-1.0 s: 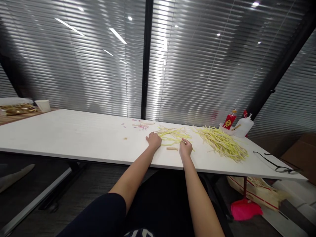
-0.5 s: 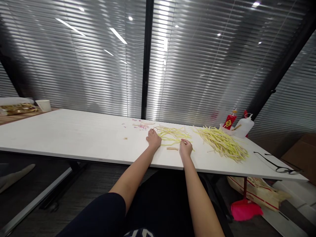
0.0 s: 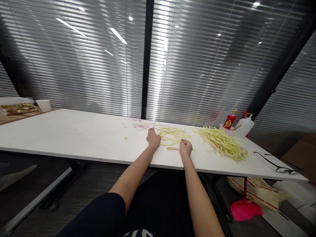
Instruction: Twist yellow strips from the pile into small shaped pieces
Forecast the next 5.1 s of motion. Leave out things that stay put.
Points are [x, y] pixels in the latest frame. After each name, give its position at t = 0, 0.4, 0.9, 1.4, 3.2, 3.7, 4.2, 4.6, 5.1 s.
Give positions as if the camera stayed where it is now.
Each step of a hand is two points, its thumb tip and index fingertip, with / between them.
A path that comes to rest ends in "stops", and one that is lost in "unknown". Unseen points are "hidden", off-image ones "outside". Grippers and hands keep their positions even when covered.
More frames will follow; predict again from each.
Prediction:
thin yellow paper strip: [162, 126] [170, 123] [162, 126] [155, 123] [173, 137] [185, 137] [187, 138] [189, 134] [183, 131]
left hand: [158, 135]/[154, 128] [158, 135]/[156, 128] [158, 137]/[156, 128] [159, 137]/[157, 125] [166, 135]/[166, 132] [166, 137]/[167, 133] [171, 141]/[170, 140] [171, 140]/[170, 141] [169, 137]/[168, 138]

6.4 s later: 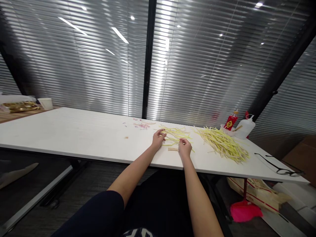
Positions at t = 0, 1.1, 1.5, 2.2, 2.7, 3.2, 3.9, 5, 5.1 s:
left hand: [167, 134]/[165, 130] [167, 134]/[166, 134] [170, 138]/[169, 137] [170, 138]/[169, 137] [169, 136]/[168, 135] [169, 135]/[168, 135] [169, 135]/[169, 135] [170, 137]/[170, 139] [170, 137]/[170, 139]
right hand: [181, 140]/[180, 140] [180, 138]/[180, 138] [172, 140]/[175, 136] [171, 140]/[170, 138] stops

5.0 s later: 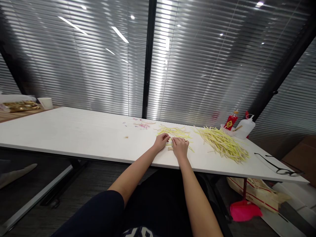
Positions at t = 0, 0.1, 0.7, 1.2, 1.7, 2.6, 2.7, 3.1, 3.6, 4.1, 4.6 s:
left hand: [170, 137]/[170, 138] [170, 137]/[170, 139] [170, 137]/[170, 139] [168, 135]/[168, 137] [167, 134]/[167, 136] [172, 137]/[172, 140] [172, 137]/[171, 140] [171, 136]/[171, 140] [169, 134]/[168, 137] [166, 132]/[166, 135] [166, 131]/[166, 134]

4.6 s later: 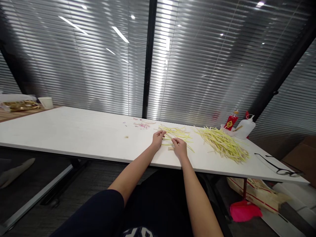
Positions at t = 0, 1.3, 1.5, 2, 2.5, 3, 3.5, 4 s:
left hand: [166, 131]/[166, 134] [165, 131]/[165, 134] [165, 131]/[165, 134] [167, 132]/[166, 135] [171, 137]/[171, 139] [173, 140]/[172, 142] stops

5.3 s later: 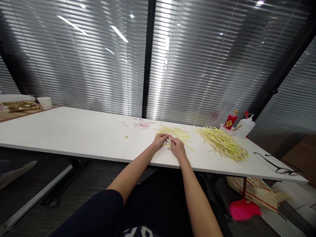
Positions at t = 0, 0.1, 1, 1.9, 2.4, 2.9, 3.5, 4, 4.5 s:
right hand: [173, 141]/[169, 135] [173, 141]/[169, 135] [174, 142]/[169, 135] [172, 139]/[171, 137] [173, 139]/[171, 139] [173, 138]/[171, 138] [174, 138]/[172, 141] stops

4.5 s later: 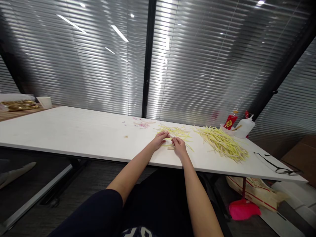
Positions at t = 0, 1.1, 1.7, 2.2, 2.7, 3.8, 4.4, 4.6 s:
thin yellow paper strip: [171, 137] [172, 137] [179, 134] [173, 137] [173, 137] [172, 142] [171, 142] hidden
short beige flat strip: [171, 148] [171, 148] [175, 148] [169, 135] [172, 136] hidden hidden hidden
left hand: [168, 133]/[169, 134] [169, 135]/[169, 135] [176, 147]/[175, 147] [170, 132]/[169, 134] [173, 136]/[172, 134] [166, 131]/[167, 133] [167, 145]/[171, 140] [136, 142]/[141, 138]
right hand: [174, 138]/[172, 141] [174, 138]/[173, 141] [182, 136]/[181, 137] [175, 137]/[175, 137] [173, 139]/[172, 139] [172, 140]/[172, 141] stops

